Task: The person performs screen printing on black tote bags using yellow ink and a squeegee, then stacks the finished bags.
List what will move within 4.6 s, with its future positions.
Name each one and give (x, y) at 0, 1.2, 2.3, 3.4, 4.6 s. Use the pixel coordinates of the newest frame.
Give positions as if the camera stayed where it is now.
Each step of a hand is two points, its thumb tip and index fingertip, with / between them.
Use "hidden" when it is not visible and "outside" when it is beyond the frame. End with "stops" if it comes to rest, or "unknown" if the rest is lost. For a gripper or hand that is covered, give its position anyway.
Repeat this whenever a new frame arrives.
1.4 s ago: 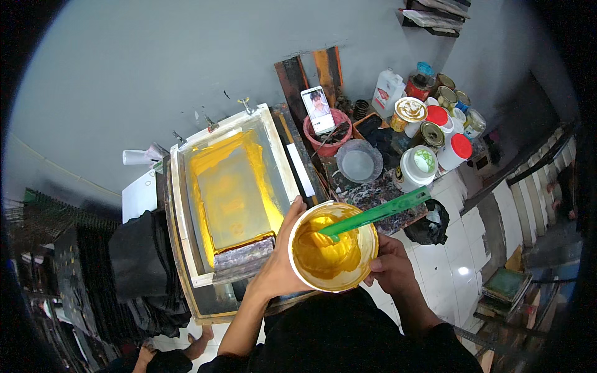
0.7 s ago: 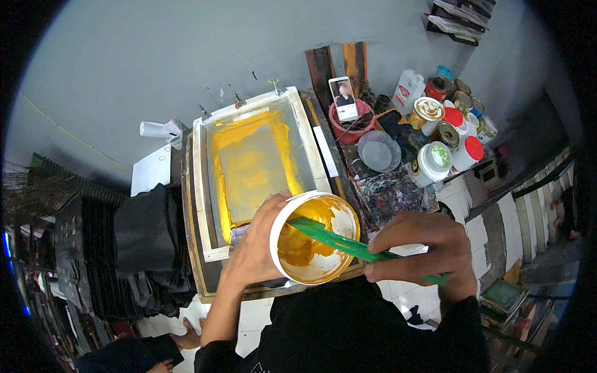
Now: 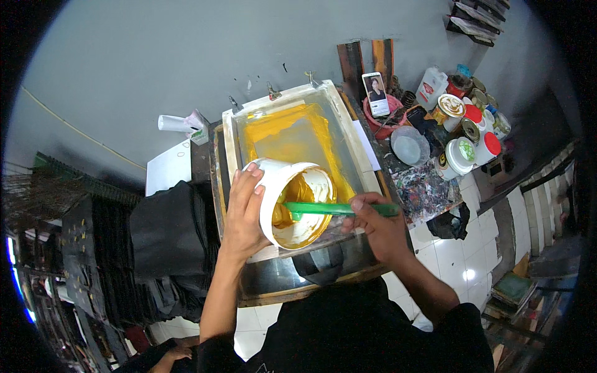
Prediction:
white tub of yellow ink: (292, 204) (219, 159) (400, 195) (428, 194) (423, 196)
green spatula: (338, 209) (287, 151) (447, 176) (445, 199) (445, 199)
wooden printing screen: (297, 154) (297, 154) (297, 154) (297, 154) (260, 119)
ink-stained squeegee: (311, 228) (311, 228) (311, 228) (311, 228) (248, 48)
black tote bag: (317, 256) (317, 256) (317, 256) (317, 256) (290, 185)
left hand: (288, 217)/(264, 183) (234, 185)/(185, 152) (417, 233)/(390, 171) (270, 264)/(229, 237) (240, 198)/(216, 192)
right hand: (356, 204)/(351, 202) (300, 175)/(294, 167) (399, 243)/(417, 200) (415, 229)/(423, 216) (302, 56)/(300, 30)

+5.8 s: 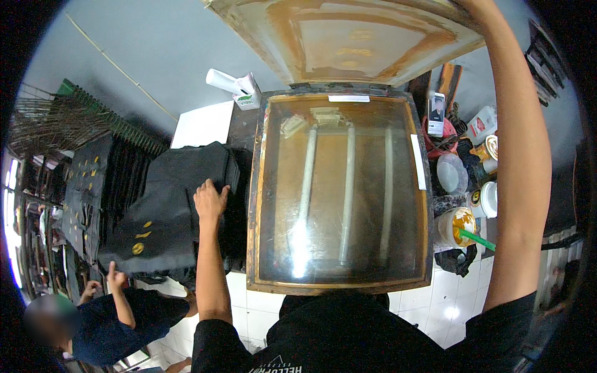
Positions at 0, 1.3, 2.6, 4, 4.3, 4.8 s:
wooden printing screen: (353, 42) (340, 38) (338, 39) (352, 166) stops
ink-stained squeegee: hidden outside outside (347, 106) (344, 115) (339, 163)
black tote bag: (188, 173) (331, 177) hidden (337, 260) stops
left hand: (223, 186)/(211, 184) (401, 167)/(393, 169) unknown
right hand: outside outside outside (357, 112)/(360, 98) (352, 123)/(362, 112) (354, 171)/(361, 158)

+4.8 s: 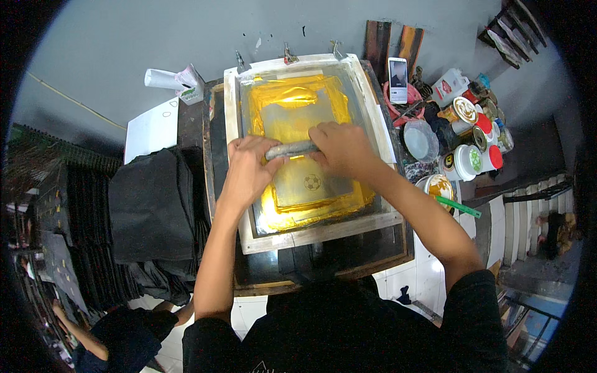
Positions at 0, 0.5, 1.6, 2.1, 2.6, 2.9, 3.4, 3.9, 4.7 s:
wooden printing screen: (308, 154) (308, 154) (290, 21) (278, 13) (292, 13) (287, 14) (291, 11) (296, 10) (314, 12)
ink-stained squeegee: (295, 149) (316, 219) outside outside hidden hidden hidden hidden hidden
black tote bag: (310, 254) (310, 254) (234, 175) (182, 209) (182, 209) (182, 209) hidden hidden hidden
black tote bag: hidden hidden (364, 168) (321, 155) (324, 150) (314, 151) (313, 148) (312, 148) hidden
left hand: (284, 160)/(278, 148) (294, 247)/(278, 210) (162, 211)/(157, 213) (320, 103)/(313, 89) (315, 95)/(314, 84) (314, 91)/(312, 86) (323, 78)/(318, 80) (358, 110)/(319, 79) unknown
right hand: (313, 155)/(319, 140) (334, 220)/(330, 210) outside outside outside unknown

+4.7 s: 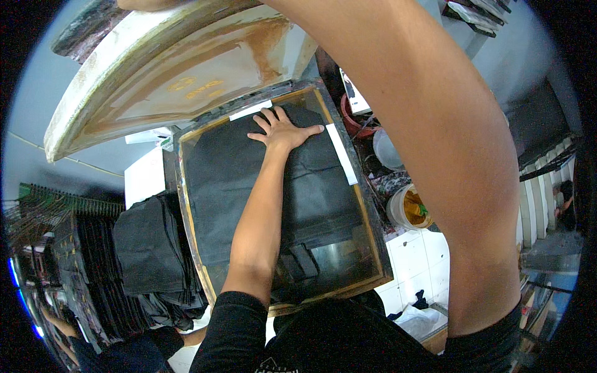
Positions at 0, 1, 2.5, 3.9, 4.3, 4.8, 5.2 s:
wooden printing screen: (191, 79) (261, 185) (264, 190) (167, 130) (184, 93) (185, 84) (182, 87)
ink-stained squeegee: (93, 30) (261, 237) (246, 186) (122, 74) (102, 51) (96, 31) (88, 39)
black tote bag: hidden (283, 280) (283, 280) (255, 198) (132, 254) (139, 266) (139, 266)
black tote bag: hidden hidden hidden hidden (259, 192) (270, 186) (270, 183)
right hand: outside (286, 235)/(278, 221) (264, 189)/(266, 172) (156, 27)/(158, 10) outside outside (132, 2)/outside

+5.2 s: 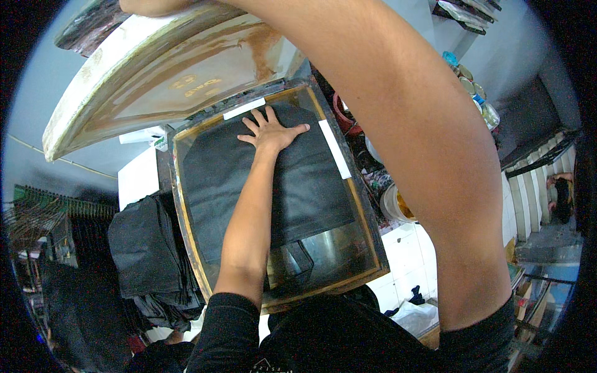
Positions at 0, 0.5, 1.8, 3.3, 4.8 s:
wooden printing screen: (188, 76) (192, 73) (262, 182) (253, 184) (204, 64)
ink-stained squeegee: (98, 25) (102, 23) (238, 120) (269, 245) hidden
black tote bag: (266, 179) (269, 176) (271, 280) stops
black tote bag: (145, 248) (145, 248) (145, 248) (145, 248) (143, 219)
left hand: (308, 130)/(265, 107) (309, 126)/(267, 102) (251, 279)/(264, 274) (252, 276)/(212, 255) (166, 223)/(154, 223)
right hand: outside outside (249, 120)/(240, 103) (290, 245)/(282, 235) outside

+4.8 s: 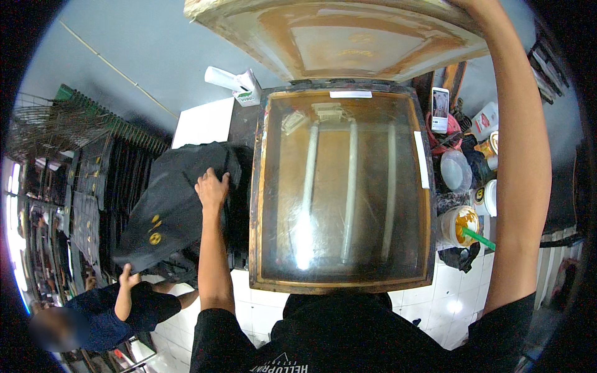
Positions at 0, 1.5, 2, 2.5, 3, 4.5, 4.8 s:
wooden printing screen: (350, 39) (356, 34) (347, 40) (365, 40) (380, 47) (352, 165) (352, 165)
ink-stained squeegee: hidden outside outside outside outside (345, 112) (338, 137)
black tote bag: (201, 163) (344, 170) (338, 172) (348, 169) (354, 165) (339, 259) (339, 259)
left hand: (225, 175)/(212, 171) (408, 161)/(397, 165) (392, 138)/(361, 104) (404, 135)/(369, 101) (406, 123)/(370, 87) (309, 207)/(320, 203) (320, 142)/(320, 127)
right hand: outside outside outside outside outside (351, 121)/(358, 108) (350, 146)/(358, 132)

